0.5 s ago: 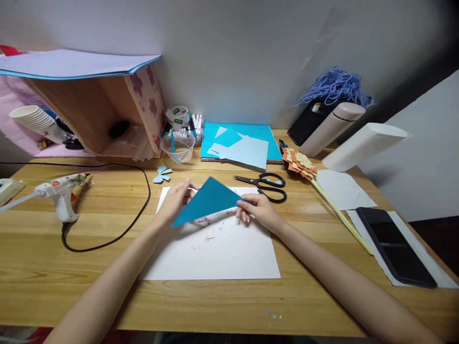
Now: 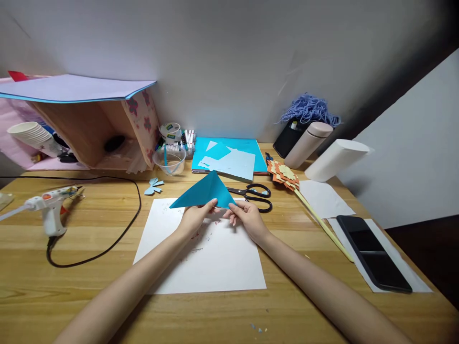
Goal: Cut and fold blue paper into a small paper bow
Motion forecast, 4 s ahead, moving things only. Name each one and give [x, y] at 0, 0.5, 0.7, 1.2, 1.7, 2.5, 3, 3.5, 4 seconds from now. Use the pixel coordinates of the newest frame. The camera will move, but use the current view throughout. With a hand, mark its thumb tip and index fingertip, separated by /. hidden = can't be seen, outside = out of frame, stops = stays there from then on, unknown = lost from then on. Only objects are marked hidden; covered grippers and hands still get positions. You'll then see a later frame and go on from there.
blue square of paper: [208, 192] [211, 186] [210, 186] [210, 185] [222, 192] [228, 203] [211, 214] [212, 219] [214, 215]
left hand: [218, 199]/[218, 210] [190, 183]/[196, 195] [226, 200]/[221, 205] [226, 201]/[215, 206] [230, 214]/[227, 211] [215, 202]/[218, 203] [199, 215]/[202, 213] [200, 211]/[207, 211] [201, 209]/[207, 209]
right hand: [229, 205]/[227, 213] [230, 203]/[227, 212] [230, 203]/[226, 210] [260, 202]/[254, 194] [247, 201]/[244, 197] [244, 205]/[256, 212] [240, 221]/[226, 216] [232, 228]/[228, 223] [235, 224]/[234, 224]

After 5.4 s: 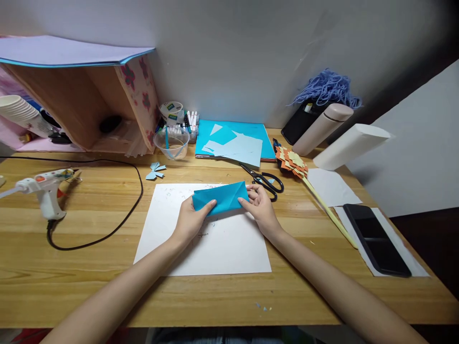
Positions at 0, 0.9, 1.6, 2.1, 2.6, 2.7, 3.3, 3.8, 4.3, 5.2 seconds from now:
blue square of paper: [221, 199] [223, 201] [223, 201] [223, 200] [223, 207] [222, 211] [229, 209] [234, 205] stops
left hand: [217, 201]/[213, 198] [211, 196]/[206, 204] [206, 193]/[205, 201] [207, 193]/[203, 203] [211, 202]/[208, 204] [214, 204]/[212, 207] [226, 195]/[225, 202] [225, 192]/[224, 202] [227, 194]/[225, 203] [233, 194]/[227, 182]
right hand: [240, 197]/[248, 191] [244, 194]/[247, 196] [242, 197]/[247, 196] [245, 193]/[247, 197] [243, 194]/[247, 199] [241, 196]/[246, 201] [245, 194]/[240, 197] [233, 209]/[232, 207] [241, 199]/[243, 204] [238, 199]/[241, 212]

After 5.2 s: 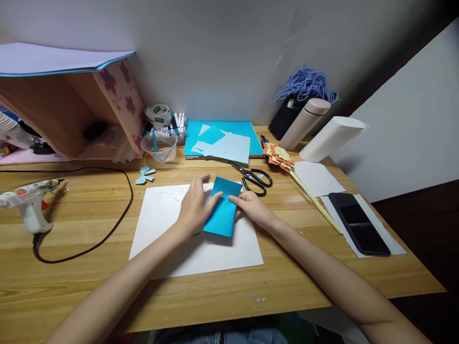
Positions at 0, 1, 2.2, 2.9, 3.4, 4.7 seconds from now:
blue square of paper: [223, 206] [210, 191] [213, 185] [224, 192] [214, 188] [210, 195]
left hand: [221, 192]/[216, 181] [205, 164]/[197, 171] [209, 191]/[210, 203] [223, 206]/[218, 211] [213, 201]/[206, 210] unknown
right hand: [227, 197]/[231, 209] [229, 196]/[228, 205] [226, 199]/[228, 196] [222, 207]/[225, 213] [242, 187]/[243, 191] [229, 203]/[239, 204]

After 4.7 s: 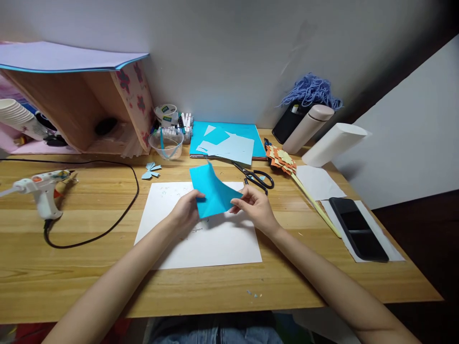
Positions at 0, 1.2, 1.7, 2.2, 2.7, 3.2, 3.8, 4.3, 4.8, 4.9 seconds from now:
blue square of paper: [213, 192] [221, 194] [218, 193] [219, 194] [217, 190] [228, 204] [218, 217] [218, 217] [214, 197] [214, 198]
right hand: [231, 200]/[241, 202] [235, 192]/[234, 193] [232, 194]/[235, 184] [233, 193]/[233, 187] [236, 188]/[241, 179] [234, 191]/[233, 189] [227, 197]/[225, 198] [226, 198]/[225, 200] [221, 181]/[221, 185] [222, 180]/[221, 185]

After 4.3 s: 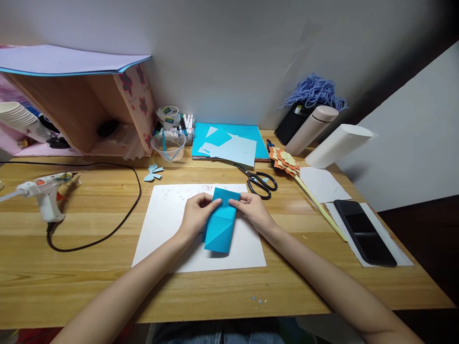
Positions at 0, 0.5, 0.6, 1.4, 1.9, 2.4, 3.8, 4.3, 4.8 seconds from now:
blue square of paper: [222, 220] [217, 199] [217, 201] [217, 202] [219, 199] [218, 197] [221, 189] [220, 187] [220, 182]
left hand: [222, 199]/[217, 204] [214, 182]/[210, 188] [214, 181]/[209, 189] [215, 183]/[208, 191] [220, 189]/[219, 197] [219, 187]/[218, 196] [217, 186]/[213, 196] [216, 184]/[214, 193] [220, 188]/[217, 195]
right hand: [230, 201]/[228, 203] [224, 183]/[224, 187] [225, 183]/[224, 187] [230, 178]/[230, 190] [226, 182]/[228, 191] [226, 182]/[228, 189] [221, 188]/[225, 193] stops

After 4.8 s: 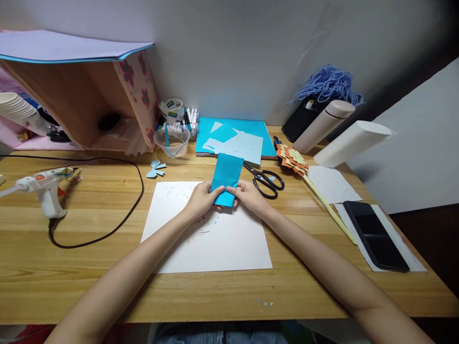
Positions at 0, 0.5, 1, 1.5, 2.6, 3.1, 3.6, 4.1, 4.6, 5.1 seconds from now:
blue square of paper: [226, 180] [224, 179] [227, 179] [229, 181] [241, 177] [234, 176] [236, 177] [222, 168] [224, 174] [221, 187]
left hand: [226, 186]/[222, 194] [224, 184]/[222, 192] [223, 185]/[219, 192] [224, 186]/[220, 193] [216, 189]/[213, 192] [223, 184]/[217, 199] [223, 186]/[217, 199] [212, 177]/[207, 191] [209, 178]/[203, 185] [211, 180]/[206, 172]
right hand: [225, 188]/[227, 192] [225, 190]/[224, 189] [222, 201]/[225, 196] [223, 208]/[224, 206] [233, 181]/[233, 192] [224, 194]/[226, 195] [226, 192]/[228, 195] [243, 176]/[247, 180] [245, 176]/[247, 181] [237, 186]/[247, 192]

